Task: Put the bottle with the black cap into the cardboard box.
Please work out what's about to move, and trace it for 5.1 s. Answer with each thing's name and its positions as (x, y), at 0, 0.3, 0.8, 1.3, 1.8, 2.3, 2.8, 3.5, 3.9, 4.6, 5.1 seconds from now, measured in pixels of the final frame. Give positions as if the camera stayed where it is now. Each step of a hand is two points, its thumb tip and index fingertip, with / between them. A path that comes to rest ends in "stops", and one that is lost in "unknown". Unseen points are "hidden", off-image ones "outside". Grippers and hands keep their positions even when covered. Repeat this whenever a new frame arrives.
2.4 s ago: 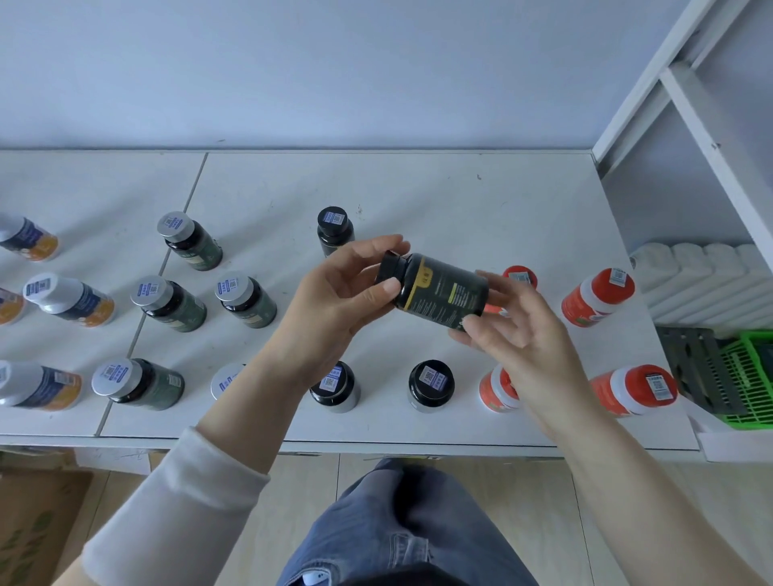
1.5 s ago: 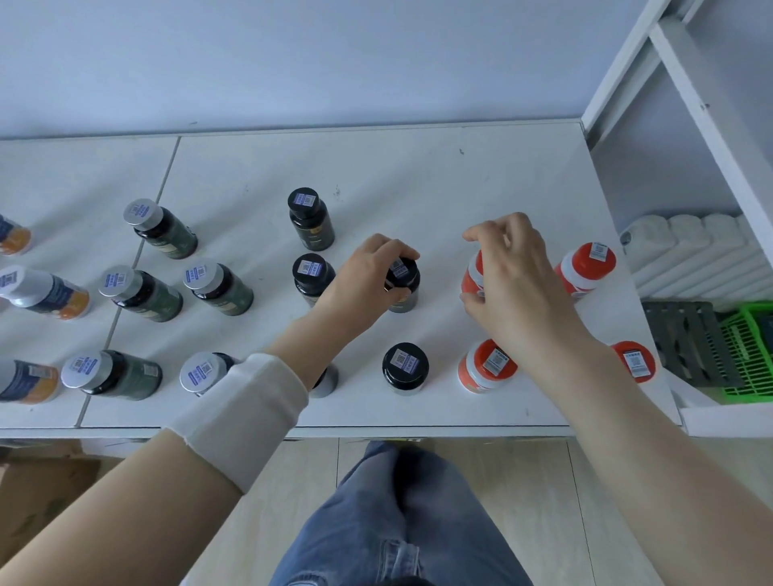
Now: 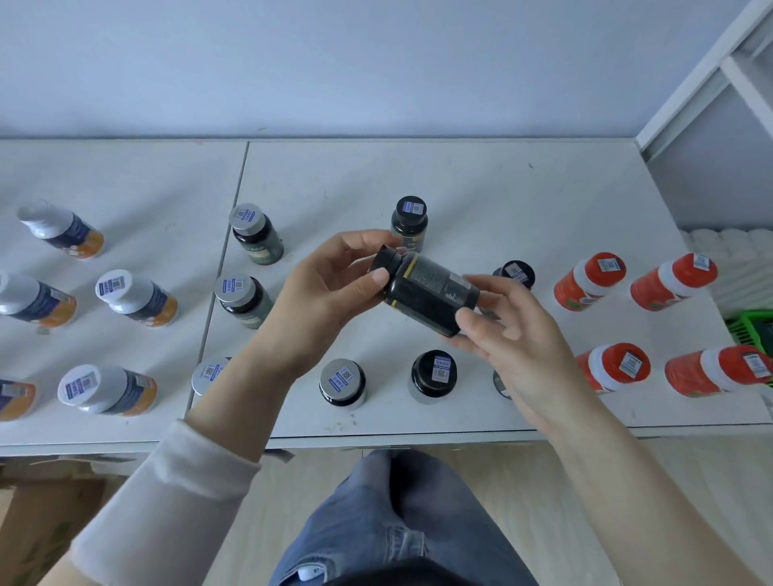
black-capped dark bottle with yellow label: (409, 222) (409, 222) (409, 222) (409, 222) (411, 224) (458, 236) (446, 260) (423, 280) (420, 273) (360, 290) (131, 535)
left hand: (385, 274)/(392, 242) (387, 273)/(394, 241) (409, 267)/(407, 229) (430, 292)/(439, 258) (420, 224)/(413, 191) (440, 263)/(426, 209) (416, 262)/(414, 212) (396, 238)/(404, 235) (397, 229)/(408, 215) (316, 259)/(341, 265) (57, 555)/(47, 512)
right hand: (456, 315)/(461, 279) (446, 325)/(473, 265) (451, 325)/(471, 267) (511, 282)/(506, 234) (475, 252)/(486, 210) (469, 273)/(495, 212) (483, 251)/(454, 279) (459, 286)/(430, 285) (467, 271)/(415, 297) (390, 354)/(386, 296) (310, 509)/(262, 455)

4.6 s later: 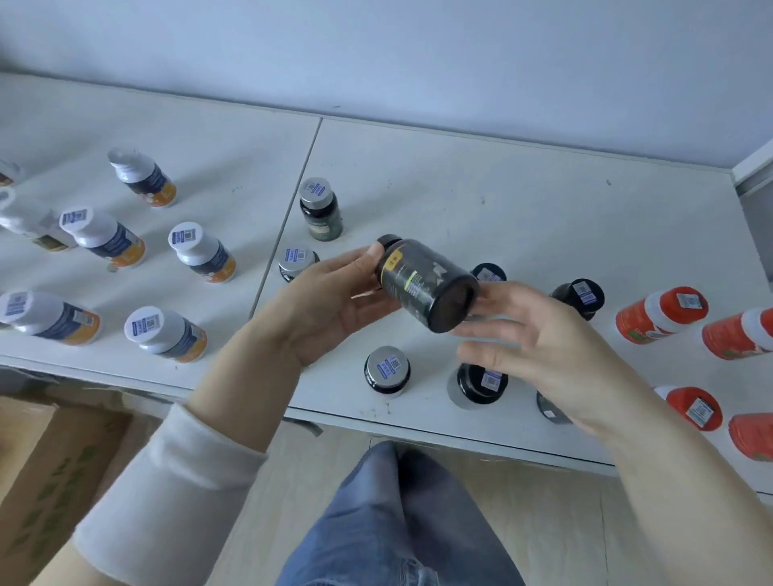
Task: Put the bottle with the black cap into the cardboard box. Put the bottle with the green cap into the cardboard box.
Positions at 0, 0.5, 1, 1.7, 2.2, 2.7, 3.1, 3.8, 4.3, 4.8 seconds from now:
black-capped dark bottle with yellow label: (425, 283) (178, 477) outside outside outside outside outside outside outside hidden
left hand: (387, 244)/(409, 254) (112, 482)/(109, 441) outside outside outside outside outside outside outside/(8, 564) (296, 527)/(293, 453)
right hand: (456, 353)/(452, 293) (338, 489)/(303, 427) outside outside outside outside outside outside outside (356, 575)/(379, 508)

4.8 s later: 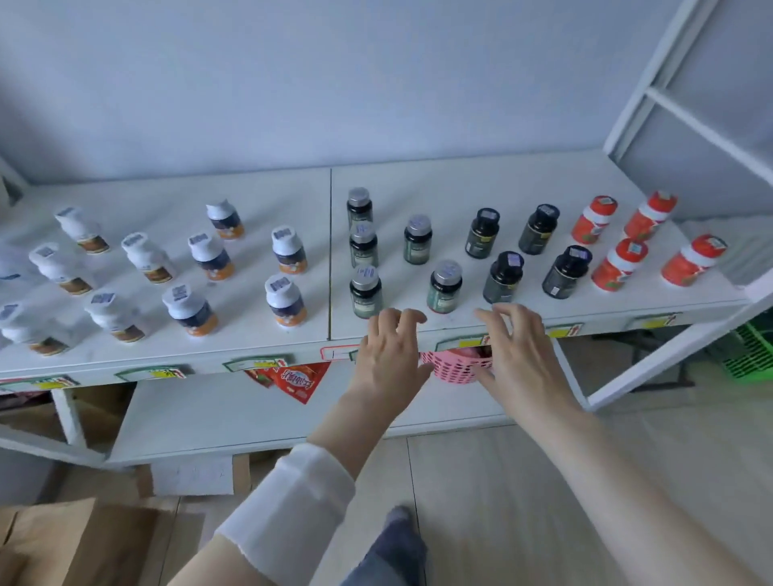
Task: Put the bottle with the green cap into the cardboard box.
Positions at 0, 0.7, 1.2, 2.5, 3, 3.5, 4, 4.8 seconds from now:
green bottle with silver cap: (444, 286) (446, 285) (462, 263) (459, 265) (448, 267) stops
green bottle with silver cap: (366, 291) (366, 291) (366, 291) (366, 291) (366, 291) (382, 274) (374, 270) (373, 259)
left hand: (436, 356)/(420, 311) (441, 258)/(429, 257) (446, 237)/(446, 228) (456, 257)/(454, 236) (452, 283)/(453, 250) (365, 259)/(362, 238) (343, 257)/(347, 238) (344, 244)/(347, 230)
right hand: (481, 384)/(484, 324) (495, 287)/(498, 248) (475, 271)/(481, 241) (479, 291)/(489, 241) (486, 293)/(485, 243) (403, 276)/(410, 255) (378, 275)/(390, 248) (386, 275)/(397, 244)

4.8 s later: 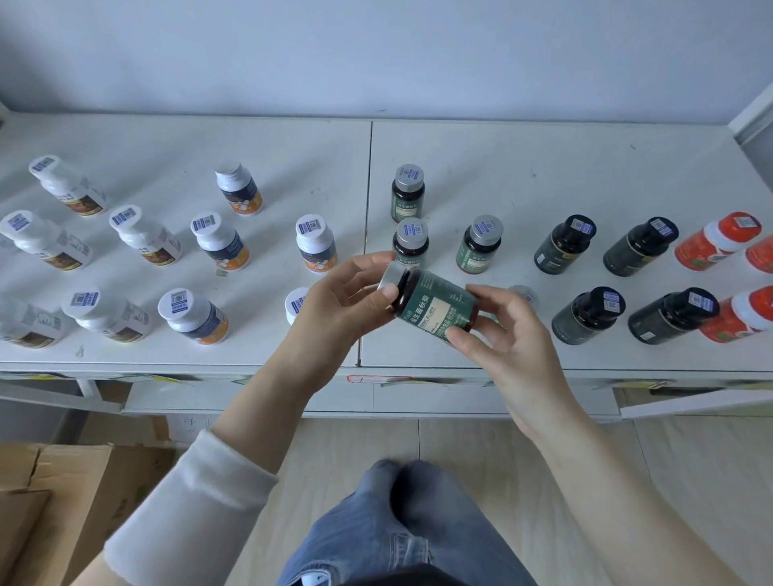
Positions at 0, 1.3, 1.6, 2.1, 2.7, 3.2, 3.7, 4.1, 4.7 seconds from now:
green bottle with silver cap: (429, 301) (416, 317) stops
green bottle with silver cap: (479, 244) (485, 242) (535, 219) (541, 216) (543, 209) (538, 216) (527, 229) (505, 240) (489, 235)
green bottle with silver cap: (411, 242) (411, 242) (411, 242) (411, 242) (411, 242) (411, 242) (411, 242) (411, 242) (430, 230)
left hand: (394, 288)/(399, 262) (497, 246)/(486, 214) (506, 212)/(505, 187) (522, 221)/(504, 192) (519, 224)/(502, 180) (495, 202)/(510, 214) (516, 236)/(529, 197) (497, 250)/(509, 216) (411, 211)/(416, 186)
right hand: (446, 332)/(467, 292) (535, 267)/(548, 216) (557, 224)/(545, 211) (548, 250)/(567, 198) (545, 250)/(567, 203) (528, 241)/(558, 196) (553, 257)/(573, 204) (549, 258)/(563, 204) (448, 243)/(465, 217)

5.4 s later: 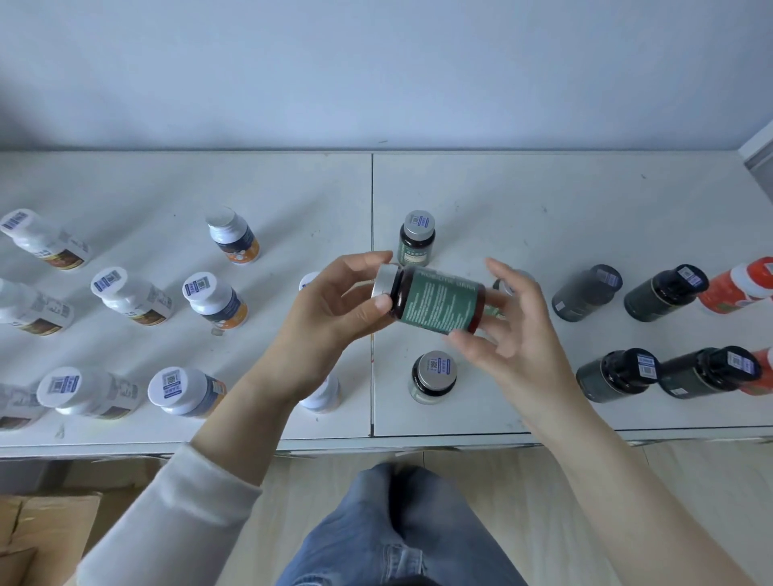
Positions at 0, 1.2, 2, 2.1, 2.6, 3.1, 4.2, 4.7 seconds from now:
green bottle with silver cap: (430, 300) (415, 306) stops
green bottle with silver cap: (417, 238) (417, 238) (433, 226) (456, 216) (459, 234) (452, 234) (452, 240) (445, 255)
left hand: (390, 299)/(397, 261) (417, 313)/(435, 281) (425, 224)/(419, 201) (428, 231)/(423, 196) (420, 211)/(426, 210) (410, 223)/(438, 240) (425, 250)/(420, 198) (416, 266)/(413, 217)
right hand: (442, 336)/(475, 271) (487, 318)/(501, 257) (479, 254)/(493, 215) (487, 240)/(489, 210) (501, 233)/(482, 252) (496, 236)/(465, 252) (472, 279)/(490, 217) (471, 289)/(472, 236)

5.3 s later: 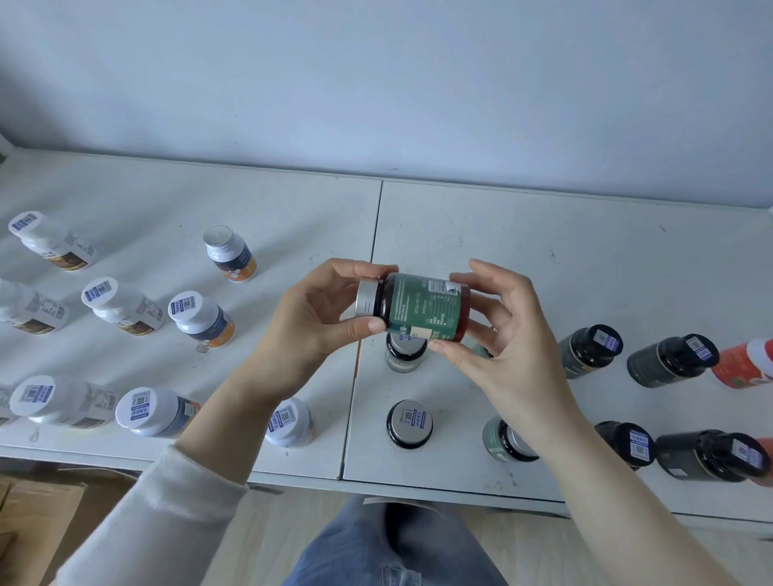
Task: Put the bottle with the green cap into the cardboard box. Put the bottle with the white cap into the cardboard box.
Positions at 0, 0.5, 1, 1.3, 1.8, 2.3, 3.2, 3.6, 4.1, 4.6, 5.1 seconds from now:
green bottle with silver cap: (414, 306) (299, 384) outside outside outside outside outside outside outside hidden hidden
left hand: (389, 319)/(385, 270) (248, 405)/(247, 338) outside outside outside outside outside outside outside (284, 579)/(259, 495) (278, 407)/(272, 392)
right hand: (430, 346)/(466, 269) (317, 437)/(340, 360) outside outside outside outside outside outside outside outside/(352, 537) (318, 474)/(348, 416)

